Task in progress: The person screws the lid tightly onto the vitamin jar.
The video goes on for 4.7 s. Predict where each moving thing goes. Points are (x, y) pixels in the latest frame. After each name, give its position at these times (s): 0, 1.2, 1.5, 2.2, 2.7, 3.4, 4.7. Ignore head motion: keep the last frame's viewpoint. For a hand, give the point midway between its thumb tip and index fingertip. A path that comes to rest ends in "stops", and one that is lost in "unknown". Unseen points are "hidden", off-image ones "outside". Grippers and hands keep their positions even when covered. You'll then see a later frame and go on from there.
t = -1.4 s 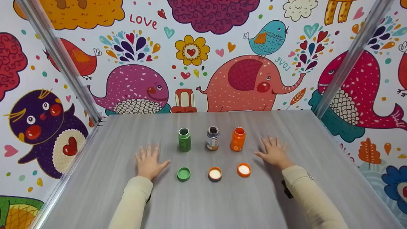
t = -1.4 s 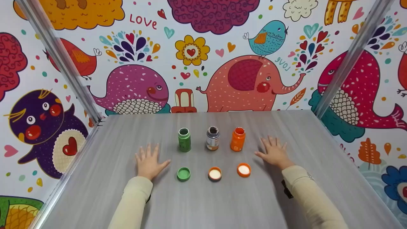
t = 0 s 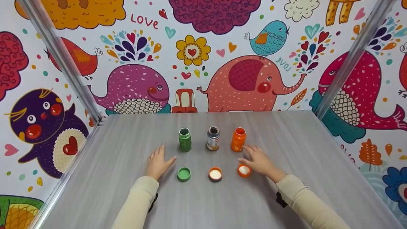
green vitamin jar: (185, 141) (185, 139) (184, 139) (173, 146) (166, 160) (165, 168) (164, 168)
left hand: (169, 154) (184, 139) (183, 139) (172, 145) (167, 158) (165, 167) (165, 170)
right hand: (241, 155) (207, 165) (208, 165) (206, 167) (206, 168) (202, 169) (184, 177)

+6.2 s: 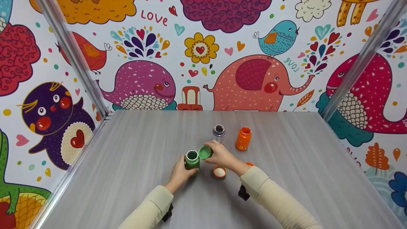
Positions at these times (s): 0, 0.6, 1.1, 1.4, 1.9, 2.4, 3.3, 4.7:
green lid: (205, 152) (205, 154) (200, 152) (195, 154) stops
right hand: (203, 156) (204, 156) (197, 156) (192, 157) (190, 159) (189, 159) (187, 156) (191, 158)

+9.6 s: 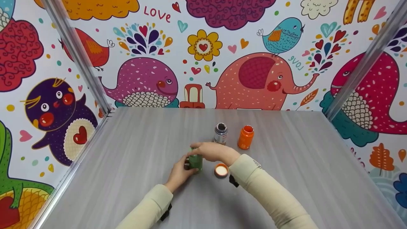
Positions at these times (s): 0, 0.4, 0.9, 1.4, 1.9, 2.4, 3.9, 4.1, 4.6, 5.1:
green vitamin jar: (195, 162) (195, 162) (195, 163) (194, 164) (194, 163) (193, 153) (191, 145) stops
green lid: (195, 154) (194, 153) (194, 152) (193, 153) (193, 153) (192, 143) (191, 136) stops
left hand: (195, 164) (195, 165) (196, 165) (195, 165) (194, 164) (191, 156) (184, 151) stops
right hand: (196, 160) (193, 159) (192, 158) (192, 157) (192, 156) (209, 148) (222, 134) stops

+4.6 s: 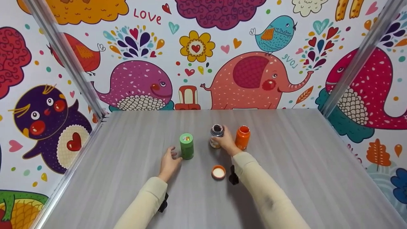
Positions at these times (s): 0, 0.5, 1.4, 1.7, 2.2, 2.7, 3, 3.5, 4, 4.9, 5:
gray labeled vitamin jar: (216, 137) (216, 137) (210, 151) (208, 156) (206, 161) stops
left hand: (178, 156) (178, 156) (185, 166) (188, 167) (199, 169) (203, 167) (202, 168) (203, 167) (207, 165) stops
right hand: (217, 134) (215, 136) (209, 151) (207, 155) (205, 160) (205, 160) (210, 157) (225, 170) (221, 176) (218, 177) (218, 177)

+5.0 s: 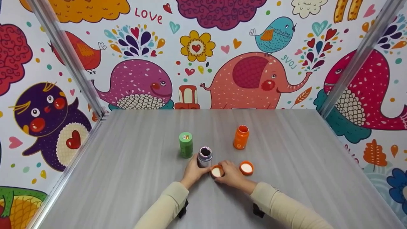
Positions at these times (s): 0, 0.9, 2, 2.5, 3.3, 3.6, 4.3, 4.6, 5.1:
gray lid with orange inside: (218, 172) (219, 152) (210, 147) (205, 151) stops
right hand: (217, 176) (217, 156) (206, 150) (201, 156) (200, 156) (200, 154) (199, 154) (204, 158) (201, 157)

